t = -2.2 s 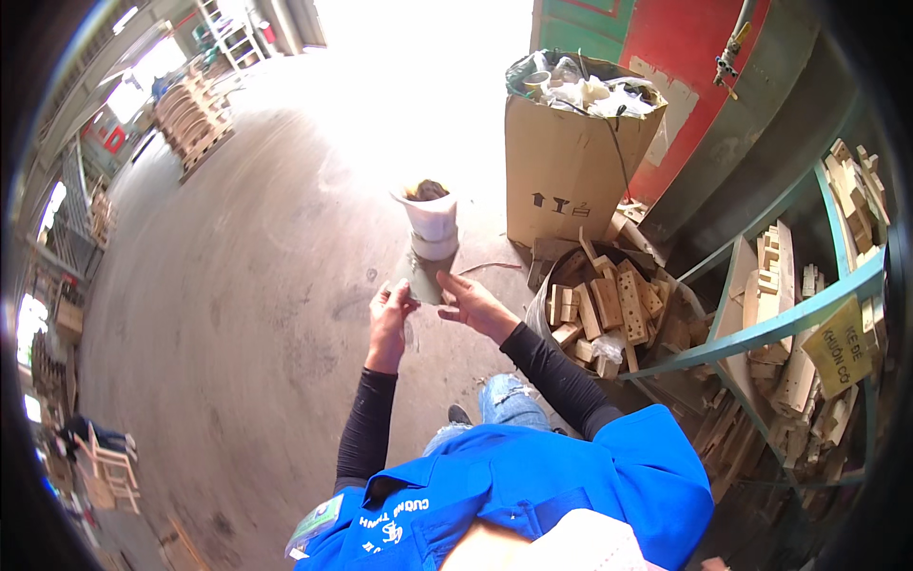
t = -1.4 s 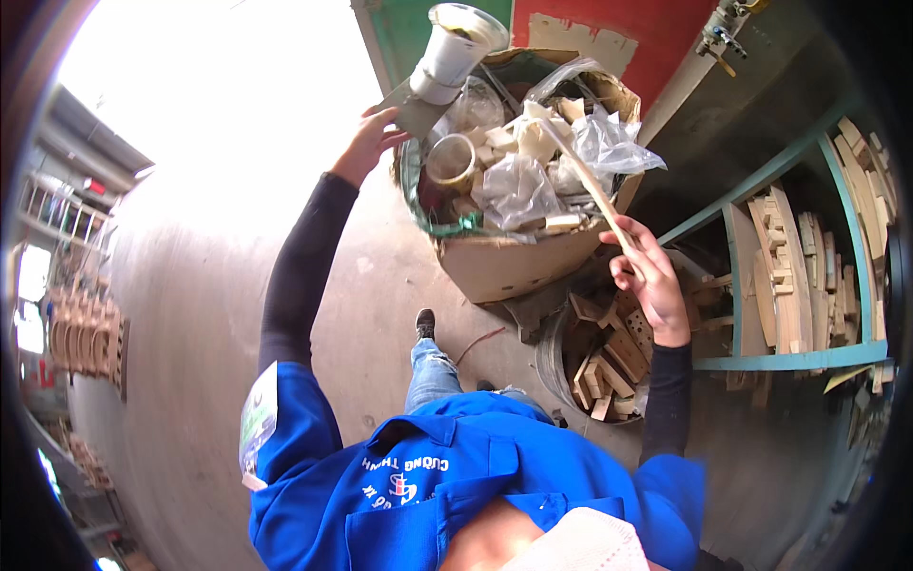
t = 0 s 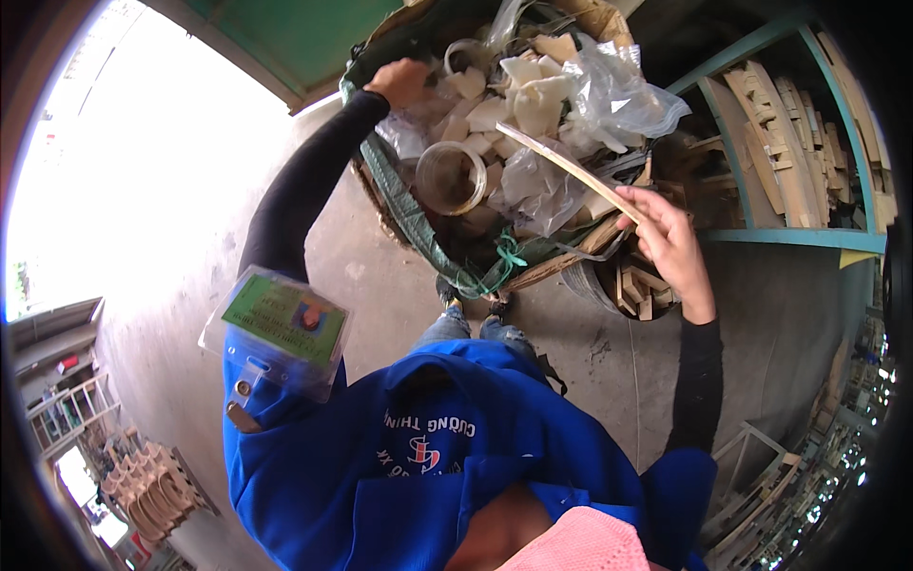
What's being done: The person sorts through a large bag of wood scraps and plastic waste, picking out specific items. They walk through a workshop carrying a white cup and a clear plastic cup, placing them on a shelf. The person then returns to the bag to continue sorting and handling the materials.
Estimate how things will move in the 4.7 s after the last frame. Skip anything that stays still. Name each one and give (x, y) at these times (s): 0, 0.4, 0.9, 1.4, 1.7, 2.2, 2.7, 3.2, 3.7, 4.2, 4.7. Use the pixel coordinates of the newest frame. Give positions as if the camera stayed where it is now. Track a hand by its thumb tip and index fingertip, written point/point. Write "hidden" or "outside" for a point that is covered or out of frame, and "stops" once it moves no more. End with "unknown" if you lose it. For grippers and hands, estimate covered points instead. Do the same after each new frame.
long thin wooden stick: (573, 170) (579, 202) (617, 187) (609, 167) (605, 158) (598, 143) (608, 82) (585, 89) (618, 84) (587, 113) (555, 110)
clear plastic cup with brown residue: (449, 178) (449, 178) (449, 178) (449, 178) (534, 192) (480, 213) stops
large clear plastic bag: (623, 97) (623, 97) (623, 97) (623, 97) (623, 97) (603, 73) (614, 117) (612, 111) (639, 96) (590, 121) (590, 121)
cardboard box lined with green woven sack: (499, 143) (499, 143) (497, 162) (500, 168) (522, 171) (511, 168) (505, 155) (507, 161) (504, 181) (512, 186) (512, 169)
left hand: (425, 89)/(418, 78) (448, 279)/(451, 270) (544, 248)/(541, 250) (564, 271)/(560, 272) (566, 275)/(560, 275) (566, 268)/(555, 274) (558, 259)/(546, 267) (586, 254)/(575, 243) (598, 218)/(597, 210) (617, 196)/(616, 182) (647, 184)/(639, 188)
right hand: (638, 229)/(623, 201) (638, 211)/(634, 193) (656, 160)/(650, 148) (569, 170)/(573, 167) (535, 180)/(537, 176) (629, 122)/(622, 118) (634, 64)/(629, 61) (615, 80)/(613, 79) (647, 65)/(636, 63) (601, 75)/(590, 73) (581, 93)/(570, 94)

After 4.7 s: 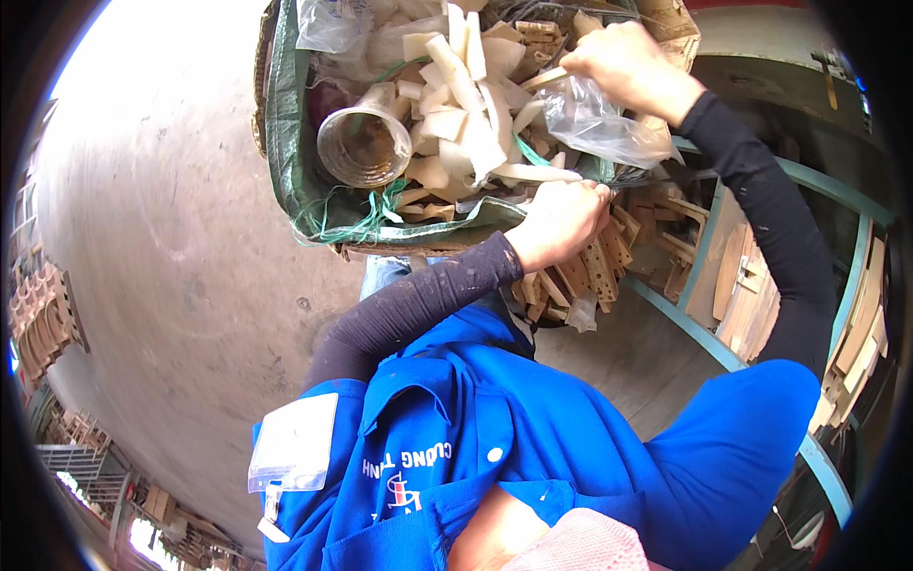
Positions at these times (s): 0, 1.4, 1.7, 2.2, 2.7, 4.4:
long thin wooden stick: (549, 76) (566, 25) outside hidden hidden hidden
small crumpled clear plastic bag: hidden (517, 86) (350, 33) hidden hidden hidden
cardboard box lined with green woven sack: (464, 111) (427, 92) (427, 92) (440, 75) (402, 72) hidden
left hand: (604, 219)/(592, 216) (413, 240)/(417, 214) (304, 195)/(296, 175) (315, 150)/(301, 151) (299, 163)/(289, 170) (540, 497)/(544, 495)
right hand: (595, 76)/(581, 69) outside outside (379, 28)/(376, 23) (387, 24)/(387, 20) (530, 526)/(538, 521)

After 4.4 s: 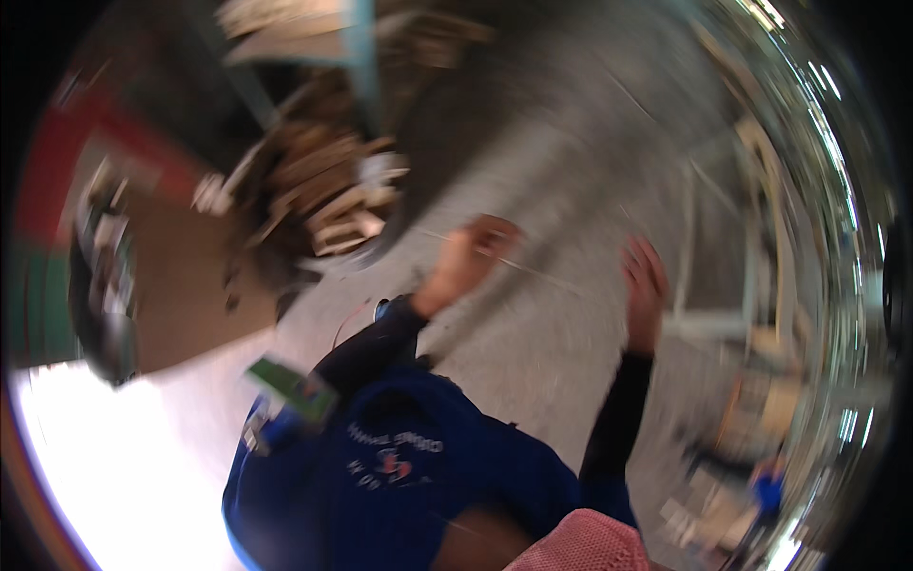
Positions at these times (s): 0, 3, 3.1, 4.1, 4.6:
left hand: (504, 238)/(509, 230) (702, 38)/(700, 39) (704, 36)/(701, 37) (707, 24)/(706, 25) (707, 24)/(705, 24)
right hand: (642, 261)/(640, 241) (727, 93)/(727, 95) (726, 89)/(726, 90) (729, 60)/(728, 60) (726, 49)/(726, 50)

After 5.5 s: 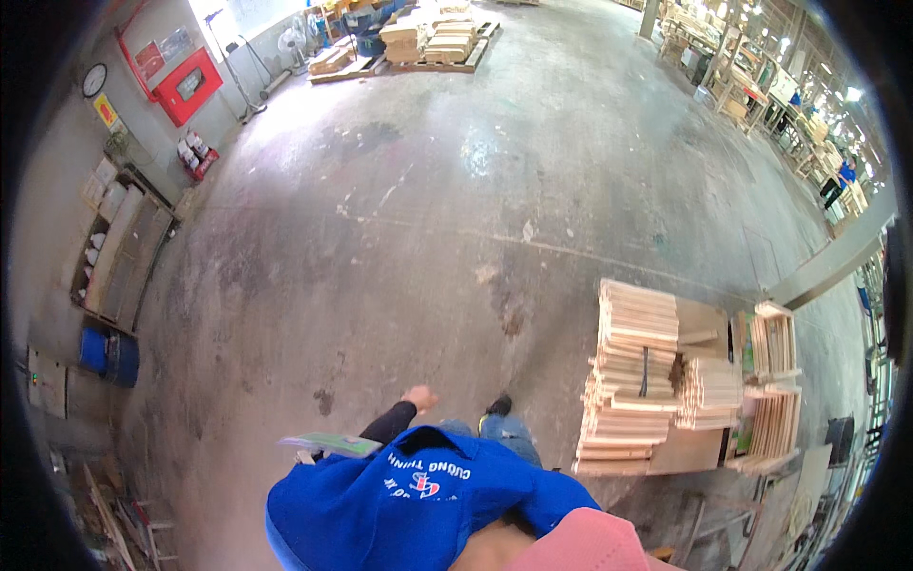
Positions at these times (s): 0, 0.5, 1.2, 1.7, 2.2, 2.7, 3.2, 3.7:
left hand: (441, 397)/(430, 398) (477, 269)/(465, 276) (563, 118)/(558, 120) (582, 87)/(578, 89) (607, 59)/(605, 62) (602, 52)/(599, 54) (609, 28)/(608, 30) (607, 28)/(606, 29)
right hand: (556, 476)/(554, 486) (614, 252)/(614, 259) (643, 168)/(645, 175) (652, 118)/(653, 121) (657, 103)/(658, 106) (645, 56)/(646, 59) (645, 60)/(646, 61) (641, 38)/(641, 39)

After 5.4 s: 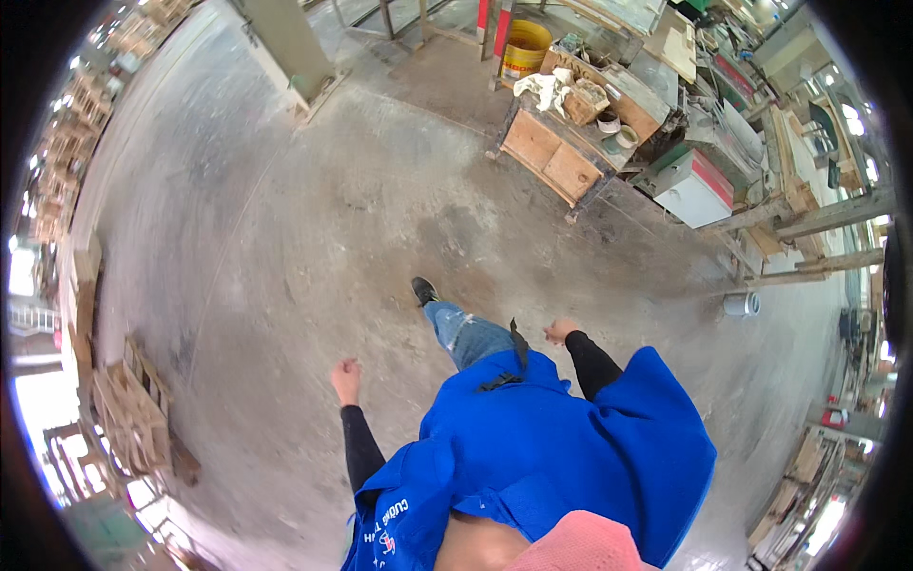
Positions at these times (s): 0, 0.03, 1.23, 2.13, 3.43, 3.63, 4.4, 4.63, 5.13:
left hand: (355, 355)/(356, 352) (352, 346)/(353, 345) (177, 154)/(179, 156) (179, 67)/(179, 70) outside outside outside outside outside
right hand: (540, 329)/(545, 339) (532, 317)/(538, 326) (266, 113)/(269, 116) (244, 42)/(244, 45) outside outside outside outside outside

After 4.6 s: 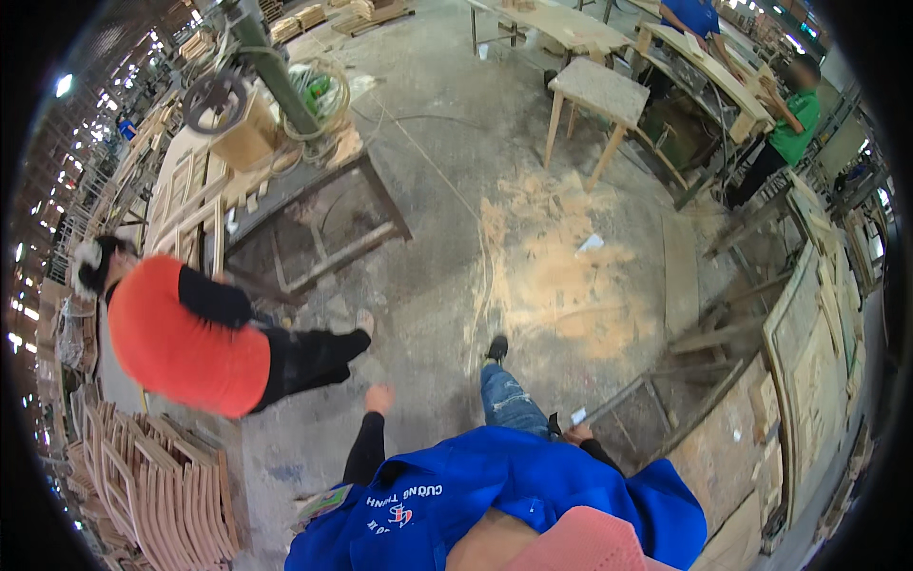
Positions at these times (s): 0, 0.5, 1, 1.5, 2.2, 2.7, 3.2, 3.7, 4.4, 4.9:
clear plastic glue cup with sticks: hidden hidden hidden hidden hidden hidden (495, 54) (500, 59) (478, 53) (432, 16)
dark grey rag: hidden (552, 84) (552, 84) (552, 84) (552, 84) (552, 84) (552, 84) (552, 85) (515, 69) (466, 22)
left hand: (395, 385)/(390, 389) (425, 261)/(417, 269) (430, 122)/(426, 130) (430, 77)/(424, 83) (434, 34)/(429, 38) (468, 44)/(467, 48) (499, 57)/(496, 61) (500, 60)/(500, 61) (475, 53)/(476, 57) (429, 16)/(430, 19)
right hand: (560, 428)/(562, 434) (552, 220)/(551, 225) (542, 156)/(543, 163) (517, 78)/(520, 84) (499, 43)/(500, 46) (509, 54)/(512, 56) (534, 83)/(540, 85) (541, 75)/(547, 76) (510, 59)/(515, 60) (469, 10)/(472, 13)

